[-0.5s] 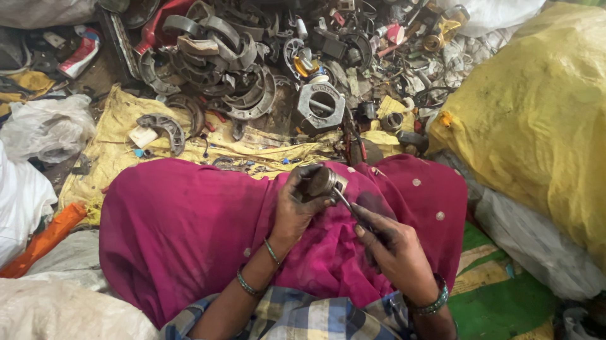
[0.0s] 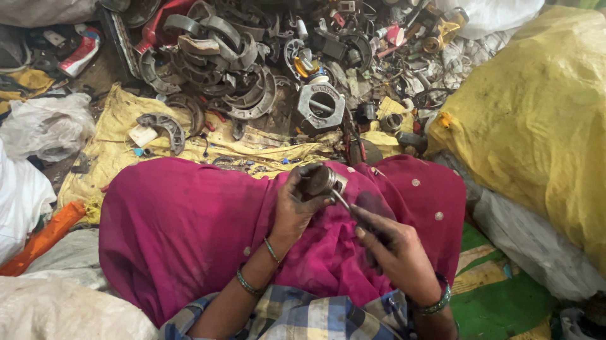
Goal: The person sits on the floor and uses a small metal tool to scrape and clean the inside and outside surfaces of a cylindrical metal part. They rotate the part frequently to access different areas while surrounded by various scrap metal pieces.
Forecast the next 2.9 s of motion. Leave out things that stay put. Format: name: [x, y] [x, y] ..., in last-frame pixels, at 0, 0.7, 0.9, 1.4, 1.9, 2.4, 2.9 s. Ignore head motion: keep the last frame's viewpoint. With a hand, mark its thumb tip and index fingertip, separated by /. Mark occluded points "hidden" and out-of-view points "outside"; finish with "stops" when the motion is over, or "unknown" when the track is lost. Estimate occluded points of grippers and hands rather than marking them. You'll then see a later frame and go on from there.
cylindrical metal piston: [327, 182] [329, 184] [329, 185] [332, 186] [350, 195] [358, 195] [370, 200]
thin metal scraping tool: [354, 213] [358, 216] [360, 218] [378, 186] [373, 195] [381, 196] [383, 189]
left hand: [332, 200]/[320, 166] [336, 205]/[322, 168] [338, 205]/[323, 167] [337, 201]/[326, 169] [344, 205]/[342, 181] [350, 215]/[349, 174] [361, 227]/[359, 180]
right hand: [358, 236]/[354, 209] [362, 235]/[357, 209] [363, 237]/[358, 211] [380, 203]/[378, 184] [343, 221]/[363, 184] [359, 227]/[379, 179] [383, 213]/[377, 182]

